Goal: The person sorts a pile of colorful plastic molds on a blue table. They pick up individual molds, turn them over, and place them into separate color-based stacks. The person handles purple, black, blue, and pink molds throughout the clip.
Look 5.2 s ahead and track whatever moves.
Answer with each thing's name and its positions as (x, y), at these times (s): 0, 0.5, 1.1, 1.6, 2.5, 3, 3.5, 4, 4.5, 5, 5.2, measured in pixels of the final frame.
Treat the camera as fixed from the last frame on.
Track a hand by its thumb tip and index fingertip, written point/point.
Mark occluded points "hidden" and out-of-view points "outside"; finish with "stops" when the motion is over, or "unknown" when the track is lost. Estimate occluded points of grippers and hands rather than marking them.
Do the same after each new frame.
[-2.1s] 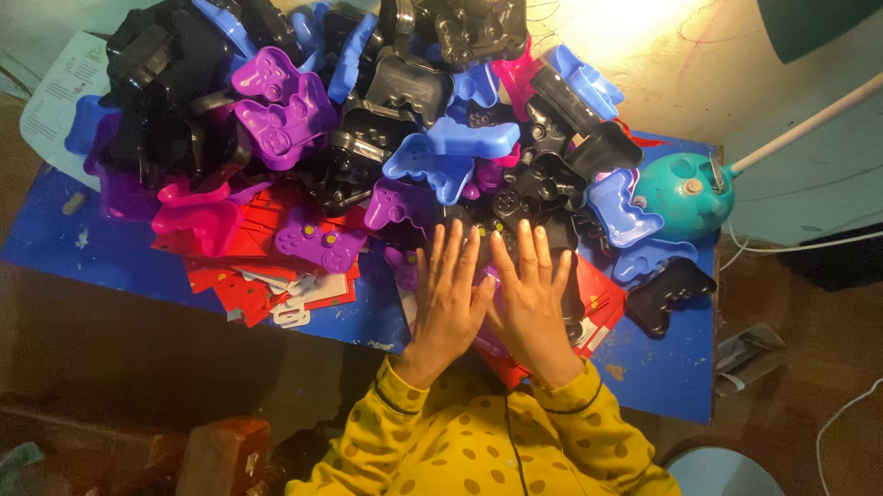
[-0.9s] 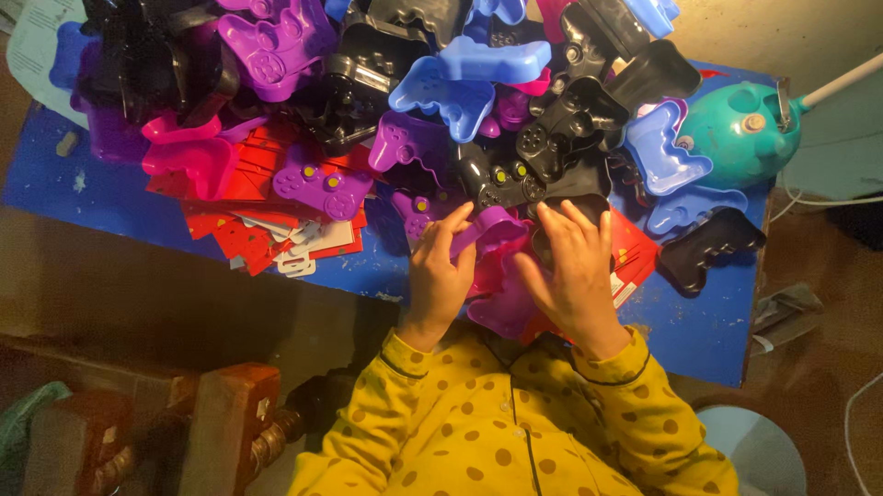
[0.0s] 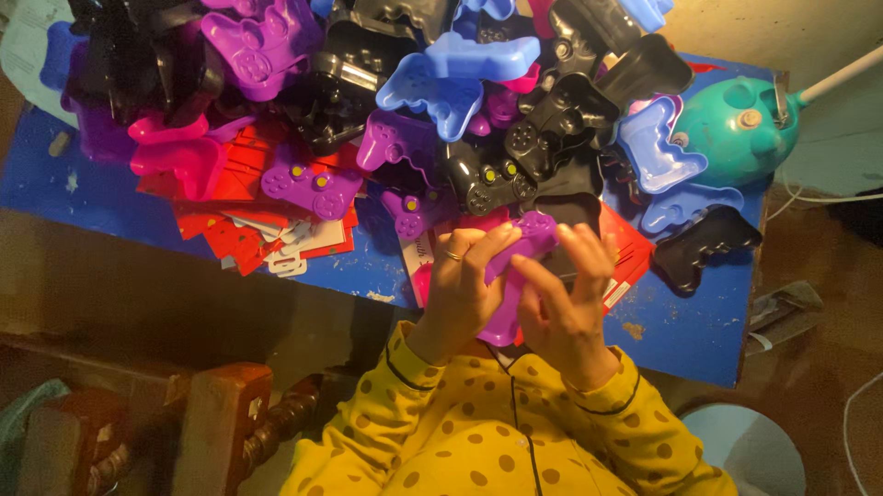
purple controller mold with yellow sticks: (513, 248) (516, 270) (530, 299) (494, 273) (636, 338) (657, 337) (668, 346) (668, 346) (668, 346) hidden hidden
plain purple controller mold: (501, 317) (501, 317) (501, 317) (501, 317) (501, 317) (501, 317) (501, 317) (530, 353) (692, 351) (676, 327) (676, 327)
plain black controller mold: (704, 247) (704, 247) (704, 247) (704, 247) (704, 247) (704, 247) (704, 247) (704, 247) (704, 247) (688, 252) (681, 245)
plain black controller mold: (568, 218) (568, 218) (568, 218) (568, 218) (568, 218) (568, 218) (568, 218) (568, 218) (631, 287) (601, 266) (594, 257)
left hand: (508, 261)/(507, 228) (508, 287)/(508, 276) (550, 331)/(482, 245) (483, 273)/(465, 226) (591, 374)/(616, 347) (593, 359)/(610, 340) (524, 258)/(531, 259) (539, 261)/(548, 256) (555, 287)/(564, 274) (561, 291)/(571, 278) (563, 292)/(572, 279)
right hand: (531, 281)/(518, 257) (547, 283)/(564, 252) (555, 302)/(596, 287) (526, 287)/(528, 262) (657, 349)/(657, 332) (672, 325)/(692, 313) (507, 321)/(524, 317) (535, 340)/(537, 314) (674, 311)/(653, 295) (718, 250)/(730, 235) (720, 224)/(730, 219)

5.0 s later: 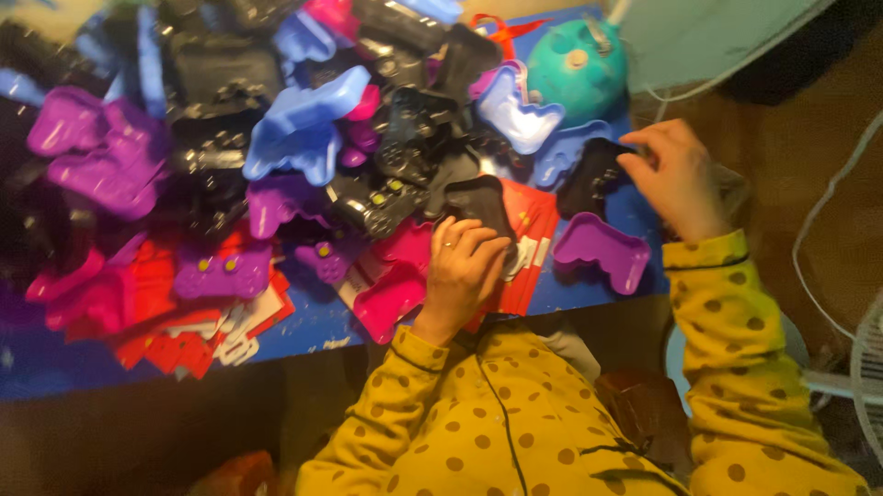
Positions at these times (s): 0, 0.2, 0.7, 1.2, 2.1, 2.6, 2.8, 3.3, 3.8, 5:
plain black controller mold: (593, 175) (588, 171) (477, 181) (484, 206) (458, 232) (430, 245) (427, 244) (431, 241) (384, 249) (310, 265)
plain black controller mold: (480, 215) (479, 207) (474, 228) (427, 243) (452, 248) (421, 252) (419, 253) (416, 251) (377, 260) hidden
plain black controller mold: hidden hidden hidden (494, 236) (483, 225) (477, 219) (476, 219) (458, 225) (409, 230) (316, 263)
pink controller mold: (389, 302) (389, 302) (389, 302) (389, 302) (389, 302) (389, 302) (389, 302) (389, 302) hidden (371, 292)
left hand: (502, 255)/(504, 240) (503, 255)/(504, 240) (504, 250)/(453, 187) (441, 231)/(450, 222) (487, 249)/(488, 226) (454, 249)/(453, 223) (454, 251)/(451, 226) (469, 262)/(457, 232) (445, 263)/(407, 219) (337, 280)/(285, 253)
right hand: (621, 163)/(625, 146) (616, 140)/(622, 133) (520, 173)/(521, 176) (506, 194)/(515, 163) (484, 219)/(480, 200) (485, 228)/(497, 213) (485, 225)/(495, 214) (466, 221)/(466, 207) (408, 222)/(409, 200) (360, 283)/(341, 268)

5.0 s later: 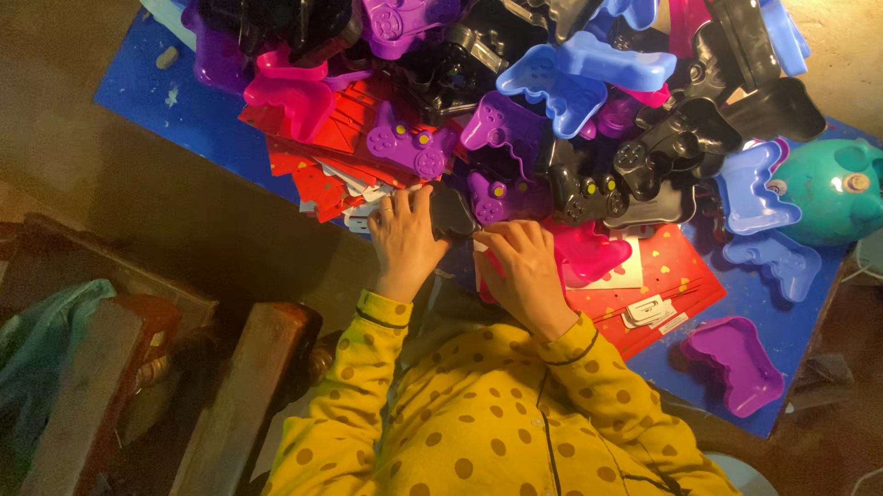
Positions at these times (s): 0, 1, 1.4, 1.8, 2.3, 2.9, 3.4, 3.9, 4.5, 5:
plain black controller mold: (448, 212) (441, 212) (441, 219) (417, 231) (426, 231) stops
plain black controller mold: (448, 212) (440, 212) (439, 218) (414, 230) (422, 233) stops
black controller mold with yellow sticks: (585, 192) (585, 192) (579, 228) (572, 222) (588, 185) (635, 204) (635, 211) hidden hidden hidden
black controller mold with embossed buttons: (671, 146) (671, 146) (671, 146) (671, 146) (671, 146) (671, 146) (635, 207) (624, 204) (627, 200) (634, 190)
pink controller mold: (491, 276) (507, 277) (520, 284) stops
left hand: (448, 236)/(426, 185) (447, 245)/(412, 180) (451, 257)/(418, 190) (483, 252)/(460, 185) (567, 255)/(559, 181) (542, 207)/(551, 161) (560, 225)/(575, 202) (558, 265)/(566, 246) (544, 268)/(550, 257) (528, 254)/(534, 243)
right hand: (482, 258)/(477, 235) (507, 271)/(503, 254) (583, 258)/(570, 212) (582, 241)/(573, 201) (589, 214)/(592, 188) (646, 211)/(652, 193) (648, 189)/(633, 169) (627, 182)/(634, 183) (627, 177)/(639, 177) (654, 166)/(665, 169)

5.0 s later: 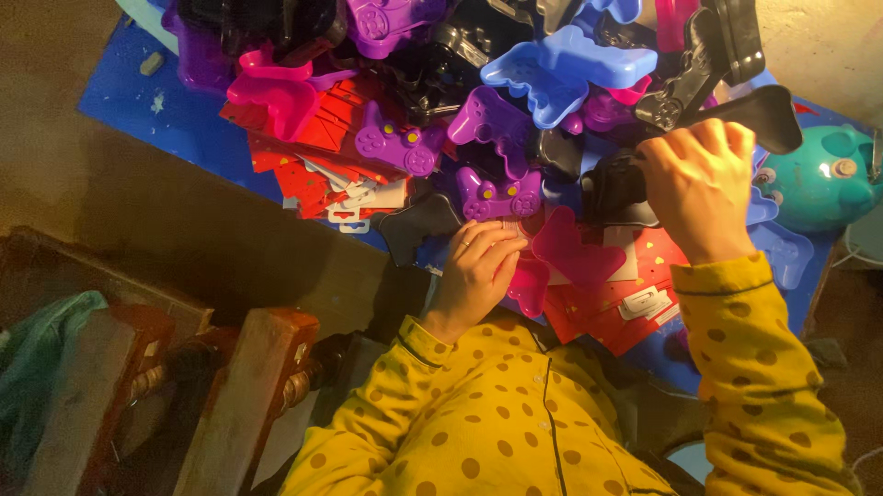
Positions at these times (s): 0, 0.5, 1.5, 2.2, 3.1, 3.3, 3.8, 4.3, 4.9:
black controller mold with embossed buttons: (621, 185) (431, 187) (392, 205) stops
blue controller mold: (597, 59) (597, 59) (597, 59) (600, 63) (485, 149) (474, 184) (425, 195) (447, 206) (484, 218)
blue controller mold with embossed buttons: (534, 83) (534, 83) (534, 83) (534, 83) (534, 83) (536, 82) (528, 123) (504, 184) (483, 208)
left hand: (519, 251)/(524, 240) (451, 221)/(464, 216) (441, 242)/(387, 216) (455, 247)/(403, 221) (485, 172)/(489, 141) (483, 180)/(486, 159) (448, 230)/(424, 170) (433, 214)/(435, 181) (501, 227)/(492, 183)
right hand: (641, 160)/(652, 163) (454, 165)/(454, 145) (427, 198)/(378, 151) (532, 131)/(542, 56) (507, 182)/(519, 141) (524, 153)/(538, 120) (577, 168)/(571, 162) (560, 217)/(559, 207) (547, 226)/(550, 213)

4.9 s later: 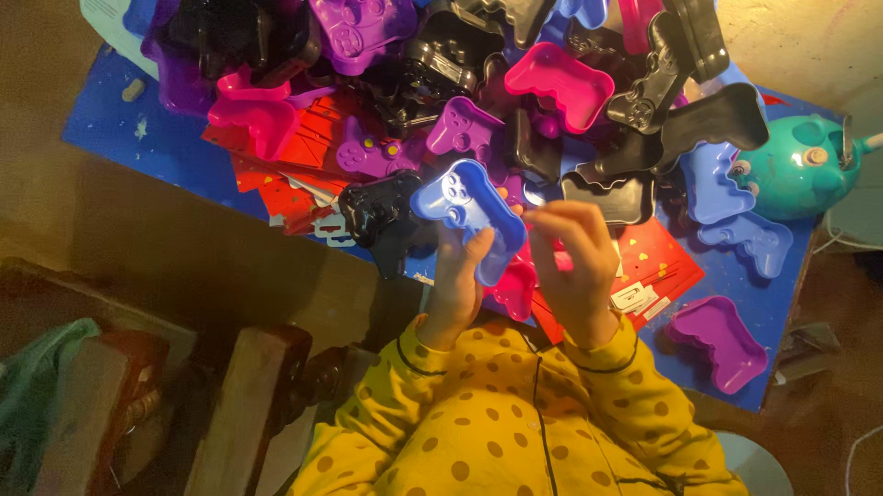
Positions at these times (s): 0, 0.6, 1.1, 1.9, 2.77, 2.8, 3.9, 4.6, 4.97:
blue controller mold: (469, 223) (502, 245) (515, 258) (592, 271) (769, 283) (769, 282) (831, 288) stops
blue controller mold with embossed buttons: (468, 214) (500, 236) (514, 247) (592, 265) (775, 281) (775, 280) (833, 282) stops
plain light blue controller mold: (715, 182) (715, 182) (715, 182) (715, 182) (715, 182) (715, 182) (699, 196) (784, 214) (755, 243)
left hand: (487, 231)/(476, 189) (502, 265)/(510, 209) (517, 287)/(524, 227) (562, 301)/(561, 240) (607, 385)/(627, 324) (607, 386)/(627, 325) (605, 379)/(624, 330) (607, 382)/(631, 339) (625, 402)/(653, 363)
right hand: (531, 228)/(532, 215) (559, 238)/(556, 242) (558, 268)/(569, 251) (569, 292)/(575, 257) (774, 273)/(785, 264) (774, 268)/(784, 259) (658, 226)/(678, 224) (782, 233)/(780, 236) (766, 269)/(774, 271)

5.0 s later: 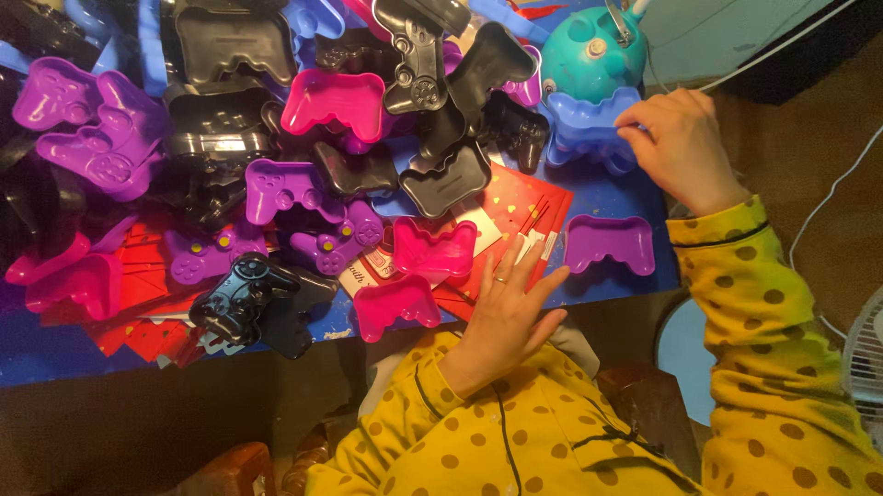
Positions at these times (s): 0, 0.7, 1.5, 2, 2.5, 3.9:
black controller mold with yellow sticks: (515, 131) (505, 121) (511, 154) (508, 151) (449, 151) (449, 151)
glossy black controller mold: (446, 179) (446, 179) (446, 179) (444, 180) (454, 210) (338, 298)
left hand: (562, 316)/(564, 269) (545, 307)/(545, 261) (484, 258)/(468, 218) (449, 223)/(438, 215) (448, 279)/(443, 267) (356, 307)/(334, 270)
right hand: (619, 134)/(626, 132) (509, 161)/(507, 149) (493, 205)/(497, 169) (513, 183)/(508, 163) (539, 251)/(516, 251) (439, 307)/(405, 222)

